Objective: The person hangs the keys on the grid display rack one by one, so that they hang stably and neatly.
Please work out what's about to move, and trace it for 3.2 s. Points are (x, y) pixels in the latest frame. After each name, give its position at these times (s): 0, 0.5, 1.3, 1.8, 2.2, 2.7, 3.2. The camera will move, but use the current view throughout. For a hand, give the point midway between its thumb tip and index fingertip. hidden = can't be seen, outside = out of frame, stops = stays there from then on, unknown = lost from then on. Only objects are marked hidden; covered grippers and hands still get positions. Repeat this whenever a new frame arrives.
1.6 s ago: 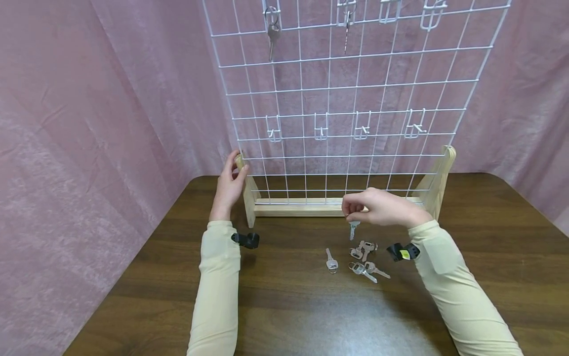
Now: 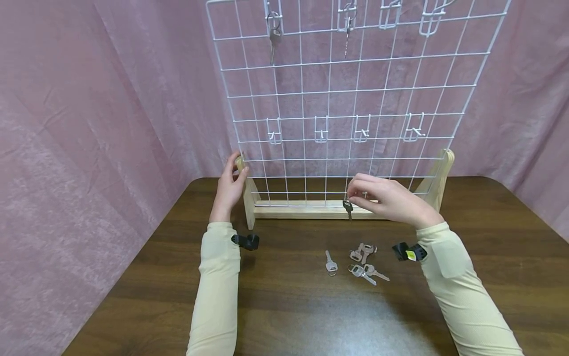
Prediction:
silver key with ring: (349, 208) (349, 209) (347, 213) (348, 214) (350, 213) (353, 204) (367, 184)
right hand: (346, 200) (347, 204) (347, 206) (347, 207) (350, 206) (353, 196) (367, 174)

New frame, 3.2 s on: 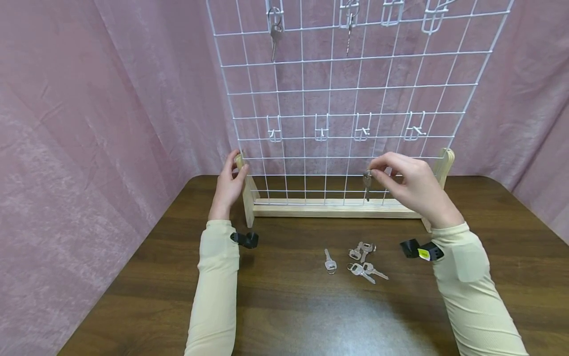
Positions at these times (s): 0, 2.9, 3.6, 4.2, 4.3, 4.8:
silver key with ring: (367, 183) (396, 36) stops
right hand: (368, 173) (405, 78) (383, 176) (360, 211) (359, 215) (357, 241)

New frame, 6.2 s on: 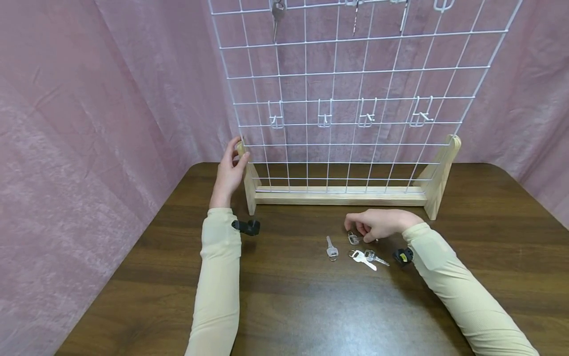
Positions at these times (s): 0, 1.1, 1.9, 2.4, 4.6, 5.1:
silver key with ring: hidden hidden (372, 204) (384, 194) hidden (466, 9)
right hand: (355, 235) (362, 235) (363, 203) (373, 191) unknown

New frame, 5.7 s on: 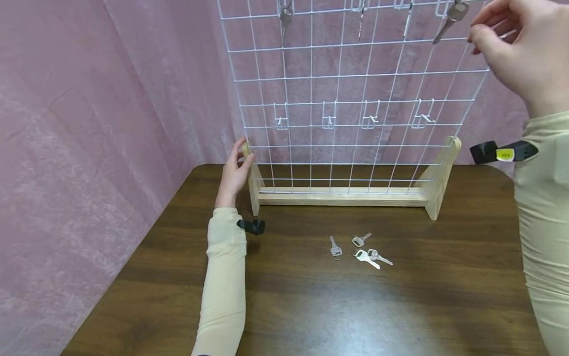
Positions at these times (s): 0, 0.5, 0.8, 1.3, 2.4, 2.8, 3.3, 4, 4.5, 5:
silver key with ring: (360, 240) (360, 240) (360, 240) (360, 240) (360, 240) (358, 240) (359, 226) (365, 215) (359, 198) (333, 168)
right hand: (472, 24) (428, 99) (404, 132) (381, 167) (353, 234) (355, 240) (356, 231) (359, 209) (351, 187) (324, 157)

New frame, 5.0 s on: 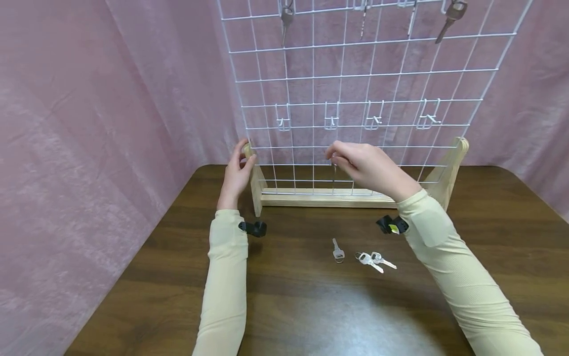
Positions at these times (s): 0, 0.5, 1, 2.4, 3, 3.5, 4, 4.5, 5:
silver key with ring: (335, 170) (305, 154) (285, 137) (280, 140) (281, 135) stops
right hand: (326, 158) (299, 139) (283, 125) (281, 127) (303, 194) (322, 231) (335, 255) (337, 254) (342, 259)

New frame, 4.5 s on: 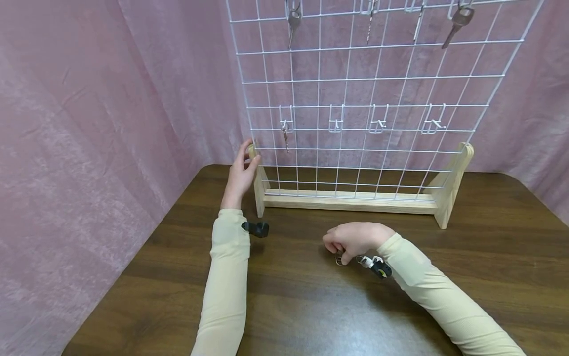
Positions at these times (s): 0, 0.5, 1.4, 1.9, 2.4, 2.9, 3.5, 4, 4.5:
silver key with ring: (340, 257) (341, 261) (346, 251) (342, 221) (348, 198) (338, 170) (337, 142) (337, 139) (333, 144)
right hand: (339, 257) (344, 261) (338, 240) (342, 216) (346, 187) (336, 157) (338, 128) stops

